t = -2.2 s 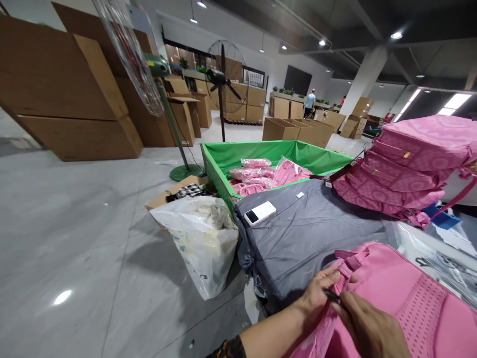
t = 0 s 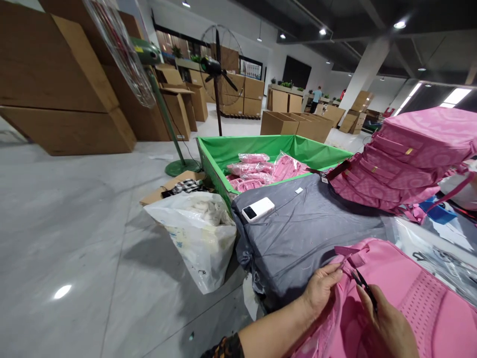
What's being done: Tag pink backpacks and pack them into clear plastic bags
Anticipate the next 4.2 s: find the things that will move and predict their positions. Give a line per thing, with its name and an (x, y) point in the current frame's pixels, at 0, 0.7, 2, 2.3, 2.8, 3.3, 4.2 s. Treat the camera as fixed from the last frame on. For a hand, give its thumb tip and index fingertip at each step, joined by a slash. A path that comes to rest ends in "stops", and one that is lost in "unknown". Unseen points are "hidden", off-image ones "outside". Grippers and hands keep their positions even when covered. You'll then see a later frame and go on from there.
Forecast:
black thread snips: (364, 286) (362, 286) (356, 278) (363, 286) (361, 285) (364, 286) (357, 281)

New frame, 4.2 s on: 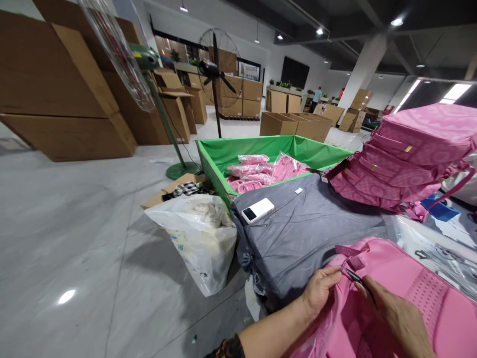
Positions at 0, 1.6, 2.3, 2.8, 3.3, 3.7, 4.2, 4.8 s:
pink backpack: (406, 303) hidden (386, 340) outside (413, 357) (410, 355) (404, 350) (403, 357)
black thread snips: (358, 280) (378, 326) outside outside outside outside outside outside
right hand: (364, 286)/(360, 290) (382, 325)/(364, 309) outside outside outside outside outside outside

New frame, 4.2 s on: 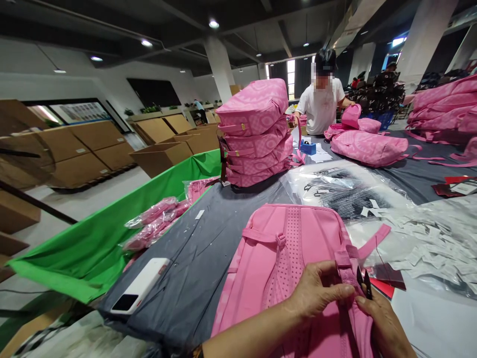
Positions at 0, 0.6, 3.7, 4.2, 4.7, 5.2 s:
pink backpack: (292, 278) (294, 284) (290, 249) (290, 269) (290, 272) (295, 273)
left hand: (363, 292)/(360, 272) (366, 293)/(356, 284) (272, 212)/(265, 206) (304, 234)/(304, 224) (352, 239)/(364, 220) (325, 242)/(333, 243)

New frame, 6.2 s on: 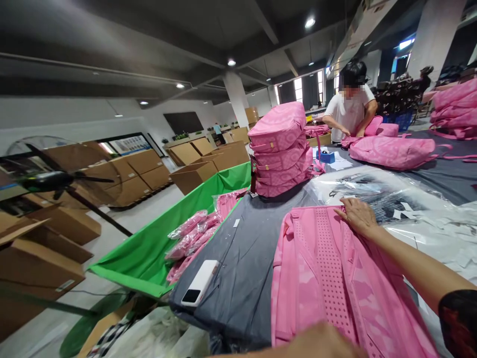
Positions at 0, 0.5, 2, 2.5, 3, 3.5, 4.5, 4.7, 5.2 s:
pink backpack: (332, 280) (321, 253) (323, 251) (316, 239) (318, 238) (323, 255) (325, 257) (322, 261) (318, 276)
right hand: (334, 209)/(340, 206) (337, 222)/(334, 211) (339, 211)/(337, 209) unknown

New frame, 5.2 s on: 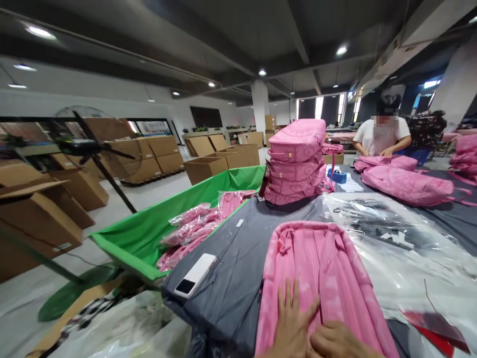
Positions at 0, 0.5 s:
left hand: (320, 322)/(315, 289) (335, 289)/(323, 254)
right hand: (313, 334)/(306, 336) (329, 263)/(321, 251)

